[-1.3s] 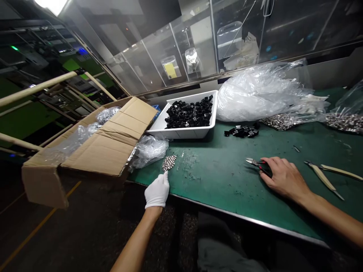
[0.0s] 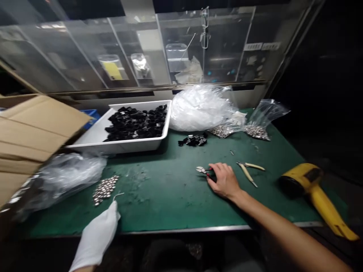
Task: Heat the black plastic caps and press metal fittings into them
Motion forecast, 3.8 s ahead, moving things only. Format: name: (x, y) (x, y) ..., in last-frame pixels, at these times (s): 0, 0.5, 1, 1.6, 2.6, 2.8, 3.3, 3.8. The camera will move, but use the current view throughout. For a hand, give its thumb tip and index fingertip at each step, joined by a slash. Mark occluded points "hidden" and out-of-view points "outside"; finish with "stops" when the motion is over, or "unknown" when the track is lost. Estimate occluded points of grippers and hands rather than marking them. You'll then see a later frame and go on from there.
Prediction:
black and red pliers: (206, 172) (196, 152) (185, 141) (187, 165) (211, 198) (212, 197) (205, 205) (218, 204)
metal hex key: (115, 199) (157, 189) (160, 189) (149, 191) (179, 203) (182, 192) (176, 193) (176, 193)
black plastic cap: hidden hidden hidden (175, 163) (196, 189) (201, 182) (200, 183) (216, 182)
left hand: (116, 202)/(120, 217) (153, 200)/(159, 191) (155, 201)/(163, 193) (149, 198)/(152, 194) (179, 209)/(179, 205) (182, 196)/(179, 190) (203, 219)/(211, 227) (209, 206)/(234, 220)
right hand: (209, 177)/(210, 166) (197, 157)/(200, 149) (187, 142)/(189, 136) (191, 169)/(192, 165) (214, 208)/(214, 210) (214, 199)/(210, 210) (212, 205)/(198, 212) (229, 209)/(215, 211)

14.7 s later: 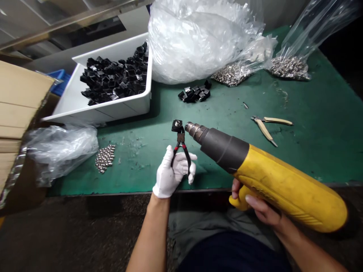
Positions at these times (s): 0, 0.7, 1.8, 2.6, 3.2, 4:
black and red pliers: (180, 147) (178, 154) (178, 153) (180, 154) (181, 152) (187, 153)
black plastic cap: (178, 125) (174, 132) (176, 133) (179, 132) (180, 132) (188, 133)
yellow heat gun: (272, 180) (270, 175) (270, 174) (271, 174) (290, 161) (286, 152)
left hand: (171, 147)/(196, 158) (167, 154)/(193, 168) (169, 153)/(193, 169) (170, 152)/(194, 169) (170, 152)/(195, 169) (176, 152)/(200, 169)
right hand: (248, 197)/(236, 190) (250, 195)/(237, 187) (250, 195)/(236, 187) (250, 194)/(237, 186) (273, 190)/(257, 176) (279, 181)/(261, 169)

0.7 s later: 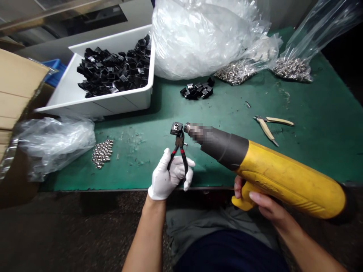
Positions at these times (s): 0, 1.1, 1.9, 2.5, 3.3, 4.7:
black and red pliers: (179, 150) (180, 149) (181, 150) (183, 149) (189, 150) (189, 151)
black plastic cap: (176, 128) (178, 129) (181, 128) (182, 128) (190, 129) (192, 130)
yellow heat gun: (272, 174) (272, 173) (273, 173) (293, 160) (289, 152) (289, 151)
left hand: (169, 150)/(194, 165) (170, 149)/(195, 166) (171, 148)/(196, 167) (172, 148)/(196, 166) (178, 148)/(201, 167) (179, 148)/(202, 167)
right hand: (251, 194)/(238, 185) (251, 193)/(238, 186) (252, 192)/(238, 184) (275, 188)/(258, 174) (281, 180)/(262, 167) (282, 180)/(263, 167)

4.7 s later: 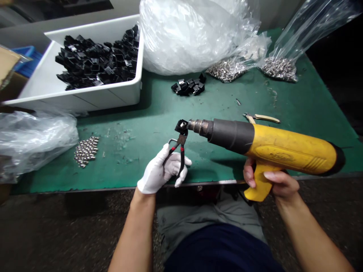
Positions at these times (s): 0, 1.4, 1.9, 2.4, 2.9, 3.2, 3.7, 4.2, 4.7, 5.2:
black and red pliers: (179, 147) hidden (146, 162) (148, 165) (149, 165) (149, 166) (151, 166) stops
black plastic cap: (181, 126) hidden (160, 157) (165, 164) (166, 164) (167, 164) (169, 165) stops
yellow heat gun: (273, 147) (283, 154) (250, 157) (251, 152) (251, 153) (253, 154) (253, 155) (257, 156) stops
right hand: (267, 174)/(250, 162) (279, 183)/(258, 172) (258, 188)/(238, 186) (260, 183)/(239, 176) (259, 184)/(240, 177) (261, 184)/(241, 177) (261, 185)/(242, 178) (268, 186)/(246, 180) stops

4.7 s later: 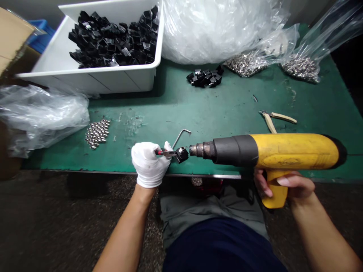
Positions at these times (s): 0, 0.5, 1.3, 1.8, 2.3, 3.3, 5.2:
black and red pliers: (163, 153) (163, 152) (165, 152) (165, 152) (166, 152) (167, 151) (133, 140)
black plastic cap: (181, 154) (182, 154) (183, 155) (184, 154) (184, 154) (187, 153) (129, 128)
left hand: (167, 146)/(158, 150) (167, 146)/(158, 150) (167, 146)/(160, 149) (167, 146)/(161, 149) (168, 146)/(161, 149) (168, 147)/(161, 150) (144, 138)/(131, 139)

